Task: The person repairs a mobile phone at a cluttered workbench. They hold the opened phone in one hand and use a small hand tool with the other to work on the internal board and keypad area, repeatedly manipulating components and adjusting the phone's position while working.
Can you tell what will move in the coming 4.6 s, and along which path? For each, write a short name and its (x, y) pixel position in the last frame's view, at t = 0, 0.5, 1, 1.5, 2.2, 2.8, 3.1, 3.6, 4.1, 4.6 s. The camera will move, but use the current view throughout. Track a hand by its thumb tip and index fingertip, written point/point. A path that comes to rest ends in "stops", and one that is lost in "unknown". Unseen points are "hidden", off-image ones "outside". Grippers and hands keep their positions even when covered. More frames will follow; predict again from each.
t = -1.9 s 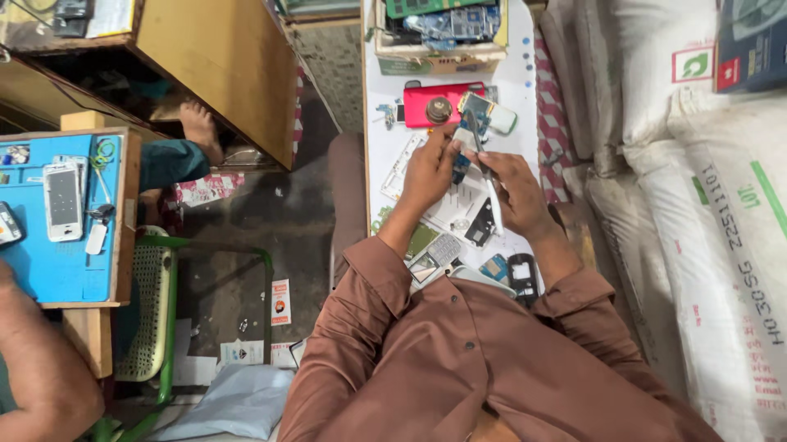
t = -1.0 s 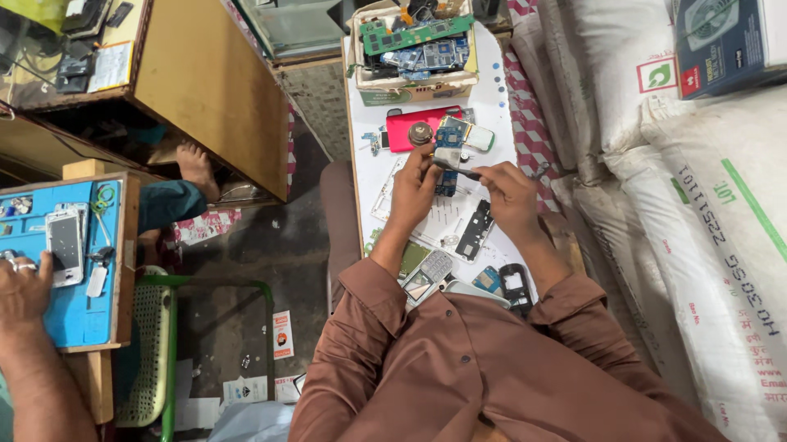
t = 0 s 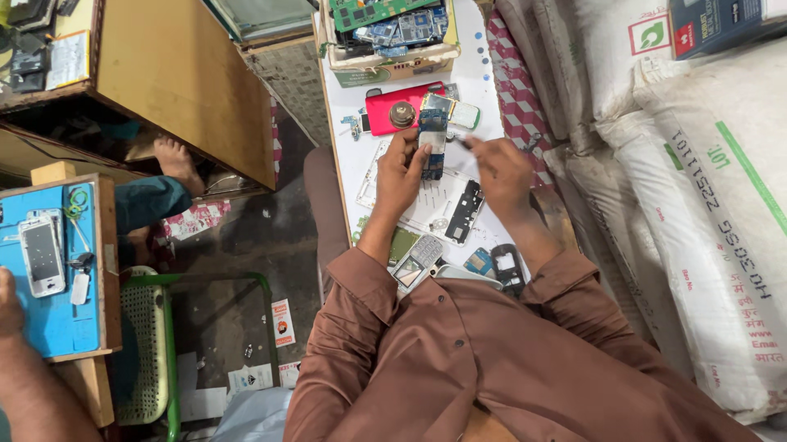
blue phone circuit board: (432, 141) (430, 143) (420, 135) (396, 127) (398, 126) (407, 131) (403, 133) (405, 122) (417, 126) (422, 128)
black toothbrush: (467, 144) (472, 143) (472, 135) (470, 143) (457, 151) (461, 147) (454, 139) (454, 135) (464, 129) (466, 130)
left hand: (427, 145)/(421, 134) (425, 144)/(420, 133) (416, 142)/(407, 134) (394, 134)/(386, 120) (396, 140)/(393, 113) (404, 139)/(403, 116) (396, 140)/(408, 111) (395, 130)/(404, 100) (404, 130)/(417, 104) (413, 135)/(417, 111)
right hand: (479, 152)/(471, 133) (480, 150)/(471, 133) (484, 150)/(475, 136) (476, 154)/(472, 135) (458, 158)/(459, 139) (459, 156)/(456, 140) (451, 149)/(452, 131) (451, 145)/(453, 129) (463, 139)/(465, 122) (462, 140)/(466, 123)

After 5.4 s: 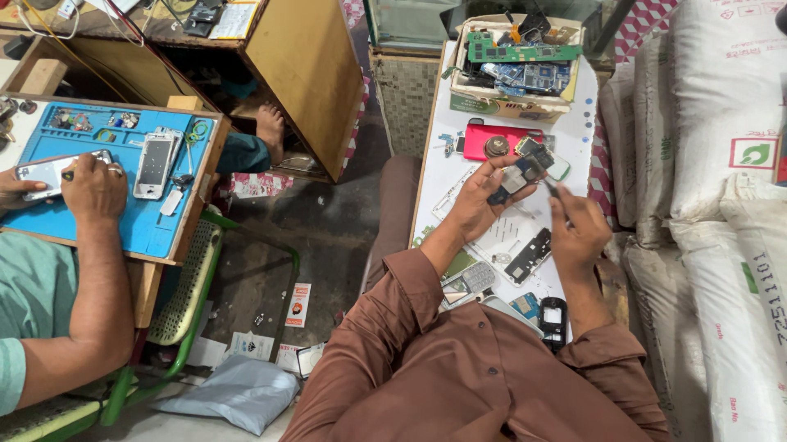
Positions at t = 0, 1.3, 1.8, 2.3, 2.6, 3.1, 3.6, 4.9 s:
blue phone circuit board: (518, 177) (518, 179) (524, 183) (528, 180) (528, 179) (529, 177) (529, 175) (537, 172)
left hand: (499, 170)/(515, 161) (508, 172)/(515, 166) (514, 171)/(527, 157) (517, 173)/(535, 161) (516, 172)/(529, 157) (514, 172)/(527, 157) (514, 171)/(525, 155) (523, 173)/(535, 153)
right hand: (550, 201)/(559, 185) (551, 204)/(558, 189) (551, 201)/(560, 187) (568, 196)/(577, 182) (555, 200)/(563, 186) (560, 201)/(567, 186) (557, 199)/(564, 184) (566, 197)/(577, 183)

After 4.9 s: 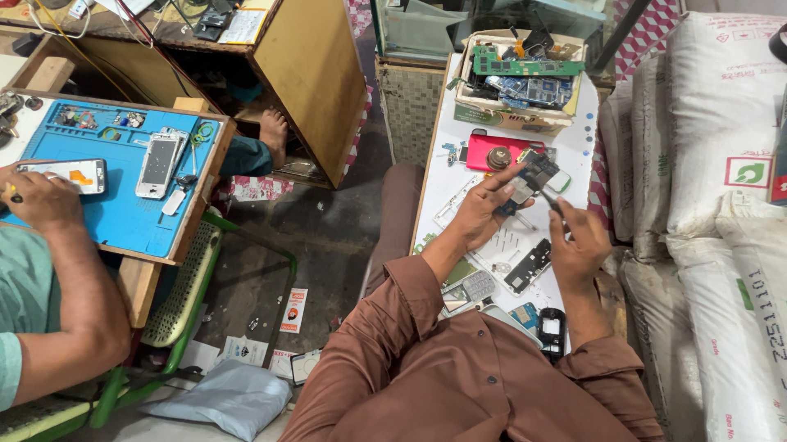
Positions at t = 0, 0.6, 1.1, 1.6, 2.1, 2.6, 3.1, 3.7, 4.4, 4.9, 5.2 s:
blue phone circuit board: (525, 185) (524, 184) (526, 184) (526, 183) (527, 186) (536, 193) (533, 191) (533, 207) (526, 194) (534, 199) (534, 198)
black toothbrush: (553, 205) (555, 206) (551, 209) (553, 209) (555, 208) (574, 212) (573, 214) (564, 215) (577, 203) stops
left hand: (510, 186)/(524, 166) (509, 183)/(521, 165) (510, 183)/(523, 166) (509, 185)/(520, 169) (513, 189)/(525, 172) (520, 196)/(532, 179) (518, 192)/(528, 176) (533, 208)/(528, 195) (523, 200)/(530, 182) (529, 203)/(538, 186) (526, 201)/(535, 184)
right hand: (555, 212)/(565, 198) (556, 212)/(564, 199) (554, 213)/(562, 198) (552, 213)/(562, 198) (554, 217)/(564, 202) (569, 219)/(582, 205) (565, 219)/(576, 205) (564, 223)/(574, 207) (574, 210)/(581, 199) stops

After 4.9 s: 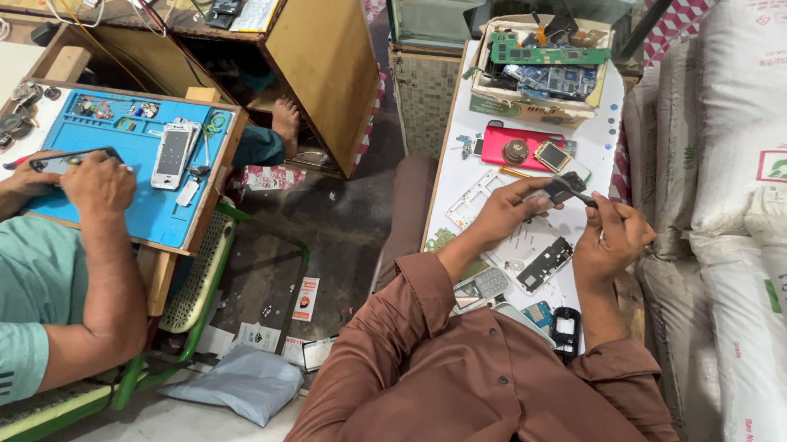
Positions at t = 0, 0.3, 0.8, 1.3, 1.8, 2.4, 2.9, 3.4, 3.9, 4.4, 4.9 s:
black toothbrush: (590, 203) (593, 202) (596, 203) (596, 204) (598, 203) (603, 199) (599, 207) (604, 212) (602, 214) (597, 211) (601, 208)
left hand: (544, 198)/(554, 180) (541, 196)/(551, 178) (543, 196)/(553, 178) (543, 198)/(553, 179) (545, 199)/(555, 180) (547, 203)/(557, 180) (548, 209)/(552, 185) (547, 216)/(549, 193) (554, 228)/(551, 200) stops
right hand: (589, 205)/(598, 195) (592, 204)/(600, 194) (595, 207)/(602, 197) (595, 208)/(600, 197) (598, 206)/(605, 196) (598, 206)/(605, 194) (597, 210)/(603, 196) stops

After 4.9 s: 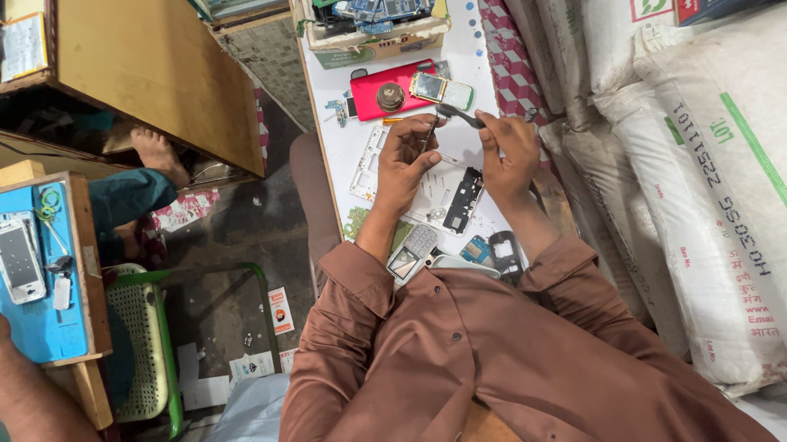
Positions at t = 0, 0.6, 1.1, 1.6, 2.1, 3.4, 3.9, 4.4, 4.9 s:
black toothbrush: (477, 123) (474, 127) (472, 122) (493, 112) (481, 121) (477, 122) (491, 114) (482, 116) (483, 116)
left hand: (442, 158)/(426, 129) (435, 153)/(424, 127) (409, 136)/(419, 119) (409, 134)/(422, 123) (422, 135)/(436, 122) (426, 133)/(439, 120) (437, 140)/(439, 113) (444, 148)/(437, 111) (443, 148)/(437, 112)
right hand: (478, 130)/(477, 114) (475, 131)/(476, 114) (472, 130)/(479, 112) (487, 121)/(495, 103) (484, 127)/(483, 112) (489, 128)/(481, 111) (489, 121)/(494, 102) (482, 123)/(484, 105) (483, 124)/(485, 107)

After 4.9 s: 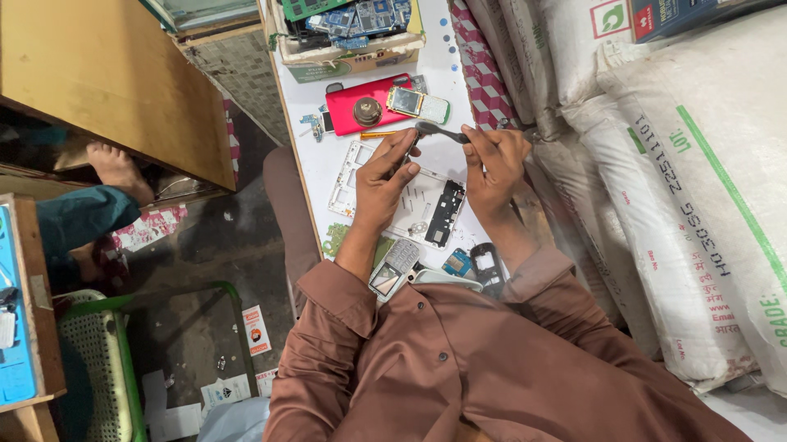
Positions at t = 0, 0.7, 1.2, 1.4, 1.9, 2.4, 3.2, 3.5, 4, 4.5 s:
blue phone circuit board: (408, 150) (410, 147) (409, 148) (410, 149) (413, 150) (404, 142) (402, 143) (408, 143) (390, 134) (392, 141)
black toothbrush: (461, 138) (463, 135) (461, 134) (462, 134) (463, 138) (464, 136) (457, 132) (455, 137) (441, 133) (444, 132)
left hand: (422, 169)/(415, 133) (422, 168)/(417, 131) (422, 169)/(417, 132) (421, 168)/(417, 131) (423, 168)/(420, 133) (409, 162)/(415, 132) (404, 155)/(411, 133) (408, 154)/(418, 133) (397, 140)/(405, 124) (383, 141)/(403, 124)
right hand: (461, 145)/(463, 128) (464, 143)/(467, 125) (463, 141)/(463, 127) (464, 141)/(464, 127) (465, 145)/(465, 130) (467, 144)/(466, 129) (459, 142)/(460, 125) (459, 143)/(459, 127) (446, 142)/(447, 126) (445, 142)/(447, 128)

